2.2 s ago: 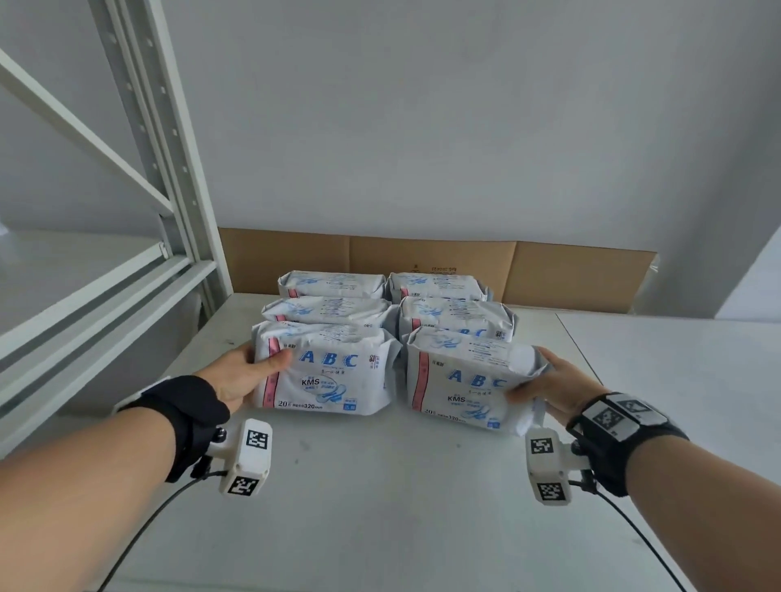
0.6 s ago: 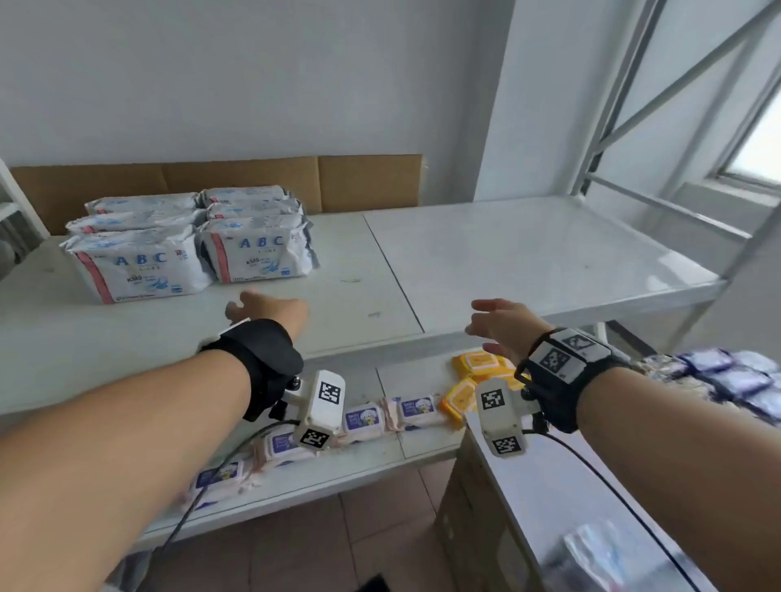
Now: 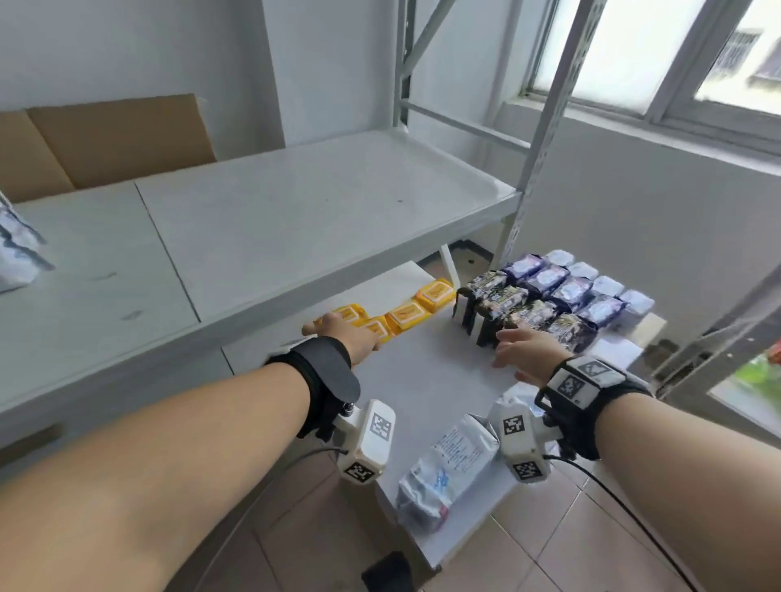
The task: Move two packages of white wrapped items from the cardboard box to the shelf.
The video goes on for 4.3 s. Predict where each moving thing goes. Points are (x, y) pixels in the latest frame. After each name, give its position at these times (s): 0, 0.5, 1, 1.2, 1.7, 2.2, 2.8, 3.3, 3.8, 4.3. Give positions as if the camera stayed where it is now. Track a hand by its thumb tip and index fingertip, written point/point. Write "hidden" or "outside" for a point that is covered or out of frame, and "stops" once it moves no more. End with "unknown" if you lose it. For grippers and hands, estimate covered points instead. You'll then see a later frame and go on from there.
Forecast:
white ABC package: (448, 470) (448, 470) (448, 470) (436, 473) (431, 467) (433, 456) (361, 378) (7, 396) outside outside
white ABC package: (519, 400) (519, 400) (519, 400) (519, 405) (515, 412) (515, 410) (469, 289) (225, 259) outside outside
left hand: (374, 340)/(334, 322) (415, 354)/(379, 350) (389, 509)/(349, 498) (442, 541)/(382, 503) (442, 515)/(419, 490) (439, 485)/(417, 471) (367, 378)/(346, 384) (23, 376)/(49, 377) outside outside
right hand: (492, 365)/(492, 336) (546, 358)/(538, 337) (576, 407)/(567, 392) (562, 412)/(546, 376) (547, 423)/(522, 391) (537, 411)/(518, 395) (503, 274)/(471, 280) (276, 235)/(249, 240) (47, 265)/(49, 269) outside/(18, 236)

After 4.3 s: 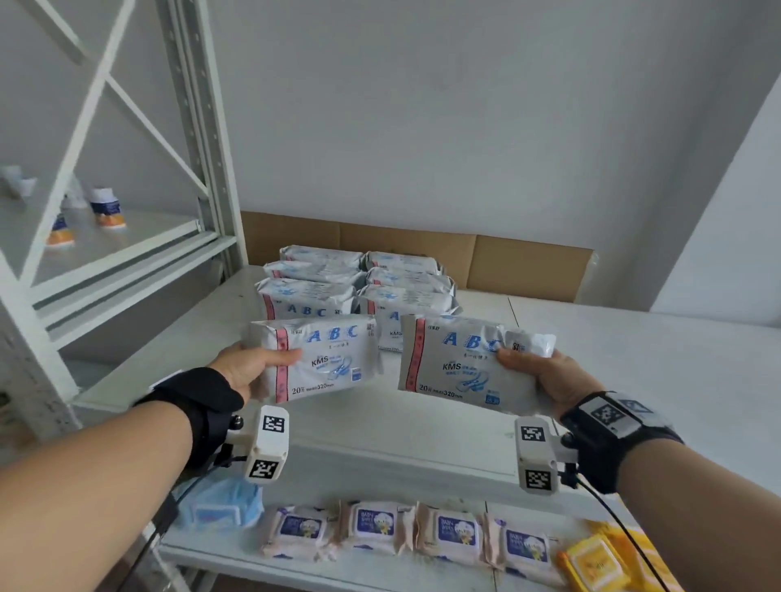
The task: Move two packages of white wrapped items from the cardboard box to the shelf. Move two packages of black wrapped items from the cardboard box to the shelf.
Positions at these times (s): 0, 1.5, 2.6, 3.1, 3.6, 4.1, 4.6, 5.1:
white ABC package: (321, 358) (298, 339) (307, 340) stops
white ABC package: (472, 364) (409, 351) (403, 346) stops
left hand: (306, 360)/(297, 349) (261, 336)/(261, 335) (564, 431)/(583, 410) outside outside outside outside outside
right hand: (496, 356)/(494, 349) (441, 366)/(440, 346) (691, 539)/(727, 497) outside outside outside outside outside

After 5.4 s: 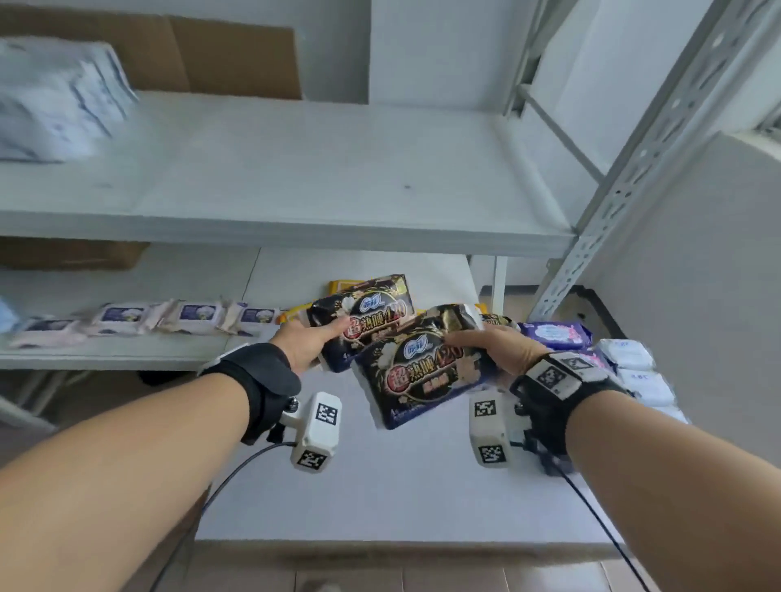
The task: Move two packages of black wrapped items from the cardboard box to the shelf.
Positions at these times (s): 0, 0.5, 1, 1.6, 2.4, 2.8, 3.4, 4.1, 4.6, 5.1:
black and gold package: (364, 317) (126, 162) outside (77, 13) (153, 50) (178, 62) (166, 62) stops
black and gold package: (425, 364) (241, 162) (93, 80) (156, 60) (177, 93) (172, 91) stops
left hand: (349, 322)/(341, 325) (105, 157)/(124, 177) outside outside/(52, 7) unknown
right hand: (437, 347)/(445, 346) (269, 148)/(277, 155) (127, 69)/(138, 75) (176, 60)/(191, 57) (193, 101)/(193, 85) (187, 102)/(181, 82) (189, 81)/(211, 73) (220, 198)/(259, 175) (420, 423)/(466, 389) (492, 422)/(532, 399)

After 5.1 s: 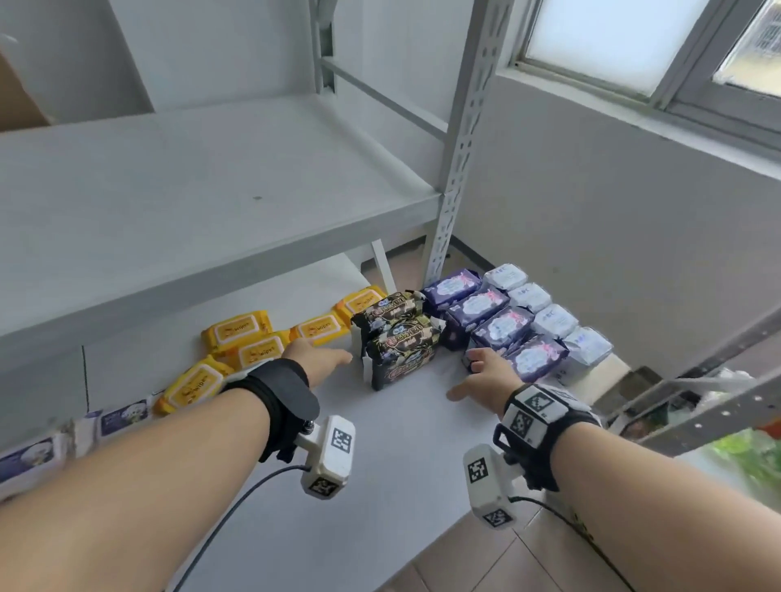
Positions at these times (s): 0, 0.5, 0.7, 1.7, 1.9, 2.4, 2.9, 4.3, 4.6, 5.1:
black and gold package: (388, 312) (391, 306) (391, 307) (324, 341) (268, 332) outside outside outside outside outside
black and gold package: (403, 349) (403, 345) (405, 345) (381, 368) (345, 328) (169, 231) outside outside outside outside
left hand: (351, 352)/(316, 340) (377, 325)/(338, 313) (386, 329)/(349, 310) (325, 358)/(300, 360) (270, 354)/(253, 356) outside outside outside outside outside
right hand: (448, 396)/(466, 355) (427, 359)/(436, 338) (422, 363)/(428, 343) (393, 359)/(385, 350) (363, 312)/(352, 311) (203, 205)/(204, 236) outside outside outside outside

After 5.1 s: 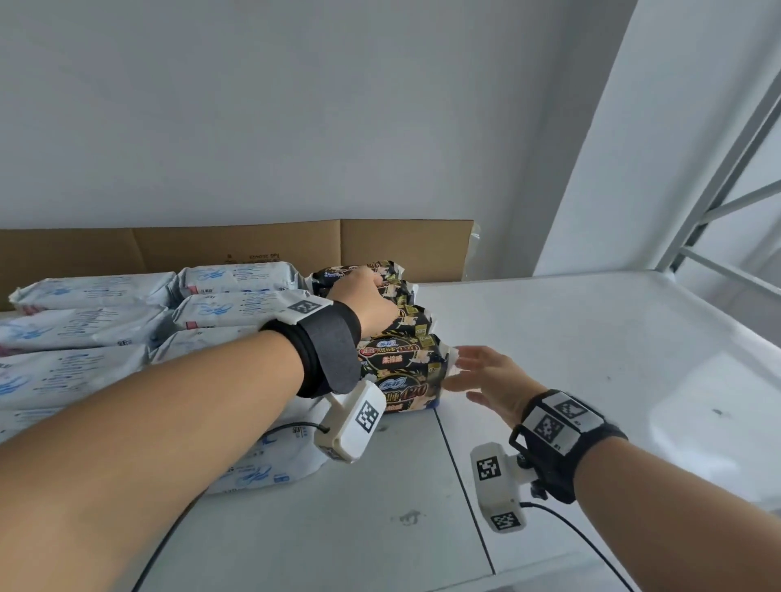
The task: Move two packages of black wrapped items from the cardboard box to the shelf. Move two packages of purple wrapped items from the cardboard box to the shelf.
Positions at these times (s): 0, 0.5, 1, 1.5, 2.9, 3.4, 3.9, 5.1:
purple package: outside outside outside outside outside outside outside (501, 284)
purple package: hidden hidden outside outside outside outside outside (619, 352)
left hand: (387, 306)/(380, 278) (623, 410)/(631, 382) outside outside outside outside outside (514, 269)/(471, 269)
right hand: (443, 390)/(447, 358) (671, 491)/(675, 447) outside outside outside outside outside (641, 355)/(637, 338)

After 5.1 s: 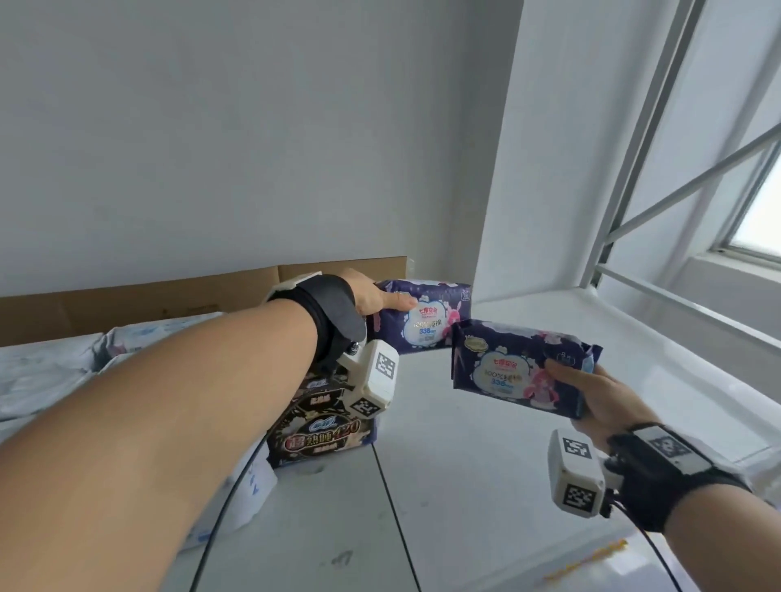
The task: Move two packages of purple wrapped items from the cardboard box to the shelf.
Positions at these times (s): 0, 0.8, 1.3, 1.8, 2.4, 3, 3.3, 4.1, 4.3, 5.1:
purple package: (422, 315) (395, 299) (391, 303) (387, 307) (387, 311) (386, 316) (386, 316) hidden hidden hidden
purple package: (522, 367) (429, 341) (398, 344) (397, 347) (409, 357) (409, 357) (409, 357) hidden hidden hidden
left hand: (423, 301)/(391, 304) (381, 300)/(362, 293) unknown
right hand: (542, 368)/(541, 353) (455, 350)/(441, 333) (421, 359)/(407, 339) (433, 357)/(419, 340) (508, 411)/(504, 380) outside outside outside outside outside

